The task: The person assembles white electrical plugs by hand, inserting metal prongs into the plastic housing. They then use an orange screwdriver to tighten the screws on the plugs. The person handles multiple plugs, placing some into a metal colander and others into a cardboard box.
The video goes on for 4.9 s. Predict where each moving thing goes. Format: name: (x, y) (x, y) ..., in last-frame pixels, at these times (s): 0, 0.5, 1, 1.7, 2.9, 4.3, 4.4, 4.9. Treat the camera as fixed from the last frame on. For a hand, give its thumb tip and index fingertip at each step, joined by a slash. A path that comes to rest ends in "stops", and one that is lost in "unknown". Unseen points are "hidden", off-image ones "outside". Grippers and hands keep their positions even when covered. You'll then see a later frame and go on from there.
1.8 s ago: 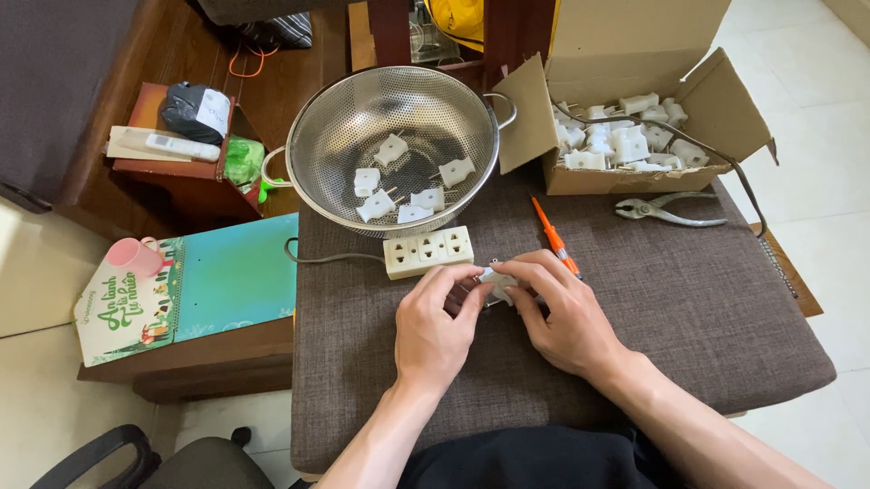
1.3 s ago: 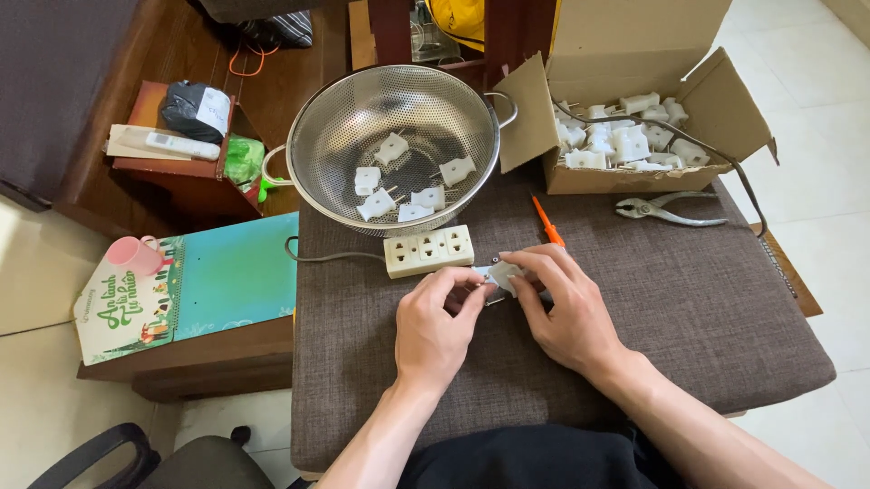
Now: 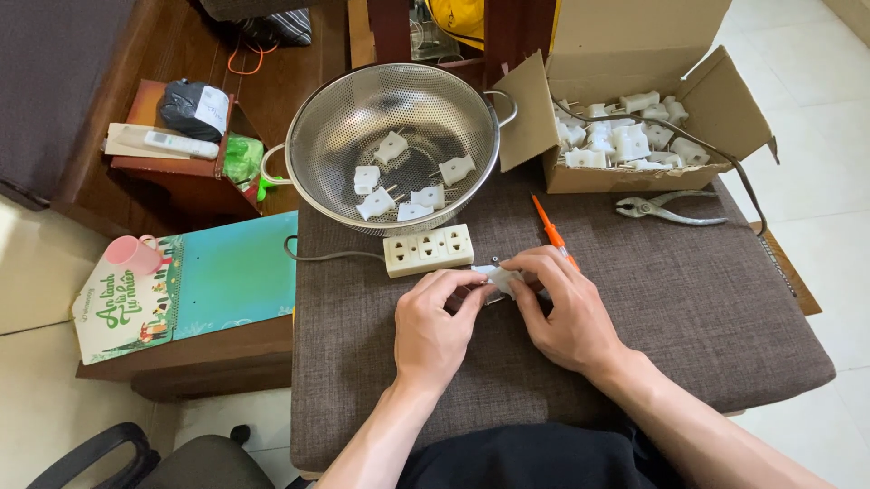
white plug housing base half: (504, 281) (505, 288) (502, 289) (500, 288) (499, 287) (497, 287) (494, 284) (472, 280)
left hand: (490, 284)/(487, 279) (493, 290)/(491, 283) (495, 294)/(488, 285) (488, 287)/(488, 282) (488, 280)/(494, 268) (482, 281)/(496, 267) (481, 279)/(487, 257) (450, 269)/(457, 236)
right hand: (515, 279)/(505, 265) (510, 282)/(501, 273) (510, 284)/(499, 276) (510, 282)/(500, 273) (511, 281)/(500, 272) (506, 288)/(497, 272) (505, 287)/(500, 268) (490, 300)/(485, 287)

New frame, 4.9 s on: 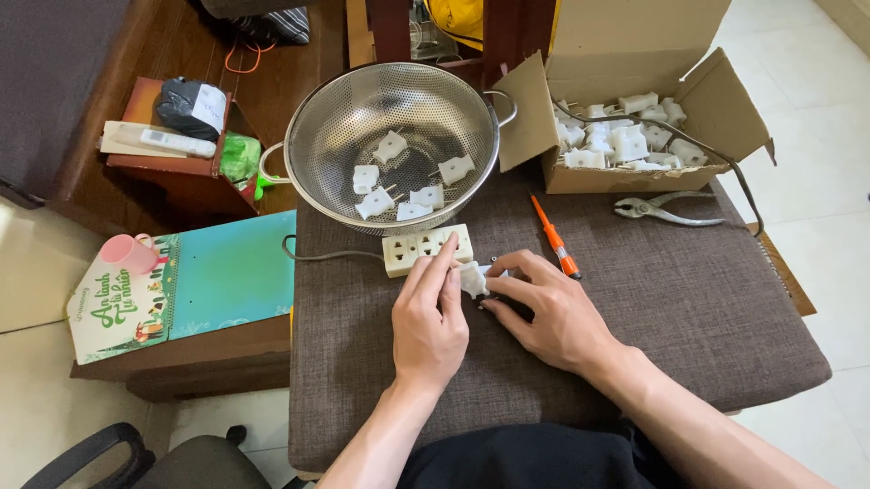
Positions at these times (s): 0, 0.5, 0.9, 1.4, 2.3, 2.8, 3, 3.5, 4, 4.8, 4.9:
white plug housing base half: (472, 280) (461, 284) (469, 287) (468, 288) (483, 298) (493, 305) stops
metal plug prong: hidden (481, 297) hidden hidden (510, 275) (502, 281) (501, 280) (499, 281) stops
left hand: (450, 268)/(457, 235) (443, 274)/(450, 231) (459, 269)/(461, 235) (457, 272)/(466, 243) (478, 282)/(482, 257) (486, 288)/(489, 271) (488, 285)/(488, 270) (489, 284)/(489, 269) (491, 285)/(488, 275) (488, 284)/(494, 269) (487, 284)/(493, 269)
right hand: (490, 300)/(484, 287) (489, 298)/(490, 292) (486, 302)/(485, 294) (500, 287)/(502, 283) (506, 285)/(502, 270) (506, 283)/(509, 283) (502, 285)/(507, 283) (502, 285)/(509, 282) (498, 284)/(508, 286) (495, 287)/(502, 284) (495, 285)/(499, 281)

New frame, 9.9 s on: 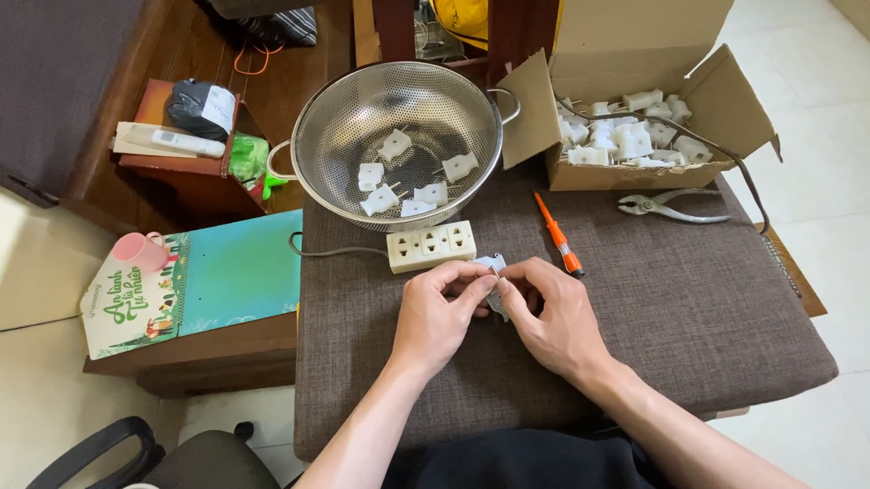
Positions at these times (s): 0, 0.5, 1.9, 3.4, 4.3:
white plug housing cover half: (491, 264) (491, 264) (491, 264) hidden (530, 257)
white plug housing base half: (496, 300) (498, 297) (494, 298) (488, 281) (491, 287)
left hand: (495, 278)/(495, 273) (495, 281)/(497, 273) (494, 280)/(493, 266) (478, 263)/(476, 259) (481, 269)/(481, 266)
right hand: (502, 282)/(496, 277) (506, 281)/(498, 280) (502, 283)/(487, 274) (505, 286)/(493, 269) (520, 263)/(528, 245)

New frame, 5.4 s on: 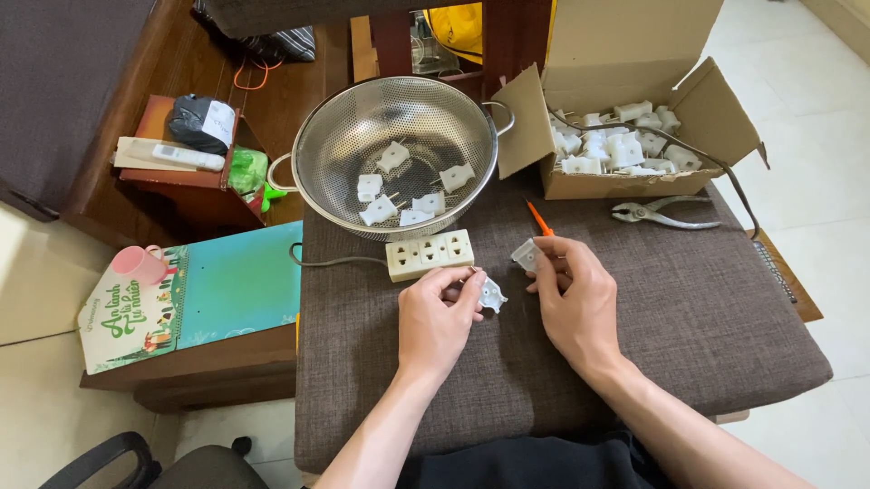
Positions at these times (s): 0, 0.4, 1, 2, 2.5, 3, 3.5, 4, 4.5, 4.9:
white plug housing cover half: (527, 254) (492, 284) (493, 287) (487, 288) (488, 277) (490, 274) (483, 280) (478, 275) (479, 274) (488, 278)
metal plug prong: hidden hidden (466, 267) (470, 266) (472, 265) (476, 265) (478, 261) (483, 258) (482, 257) (494, 262)
metal plug prong: hidden hidden hidden hidden (462, 274) (466, 276) (463, 268) (467, 261) (466, 261) (480, 266)
small metal nut: hidden hidden (514, 258) (514, 258) (514, 258) (514, 258) (509, 263) (505, 267) (501, 272) hidden
left hand: (481, 278)/(481, 273) (476, 273)/(477, 269) (474, 271)/(474, 256) (472, 272)/(474, 261) (479, 278)/(476, 252) (500, 290)/(488, 273) (493, 287)/(484, 272) (486, 287)/(481, 270) (486, 285)/(479, 269) (498, 293)/(488, 273)
right hand: (542, 261)/(537, 242) (503, 288)/(493, 276) (487, 298)/(482, 280) (484, 302)/(483, 290) (494, 288)/(496, 283) (503, 285)/(495, 291) (509, 274)/(501, 257) (513, 270)/(505, 261) (509, 272)/(514, 272) (499, 282)/(505, 283)

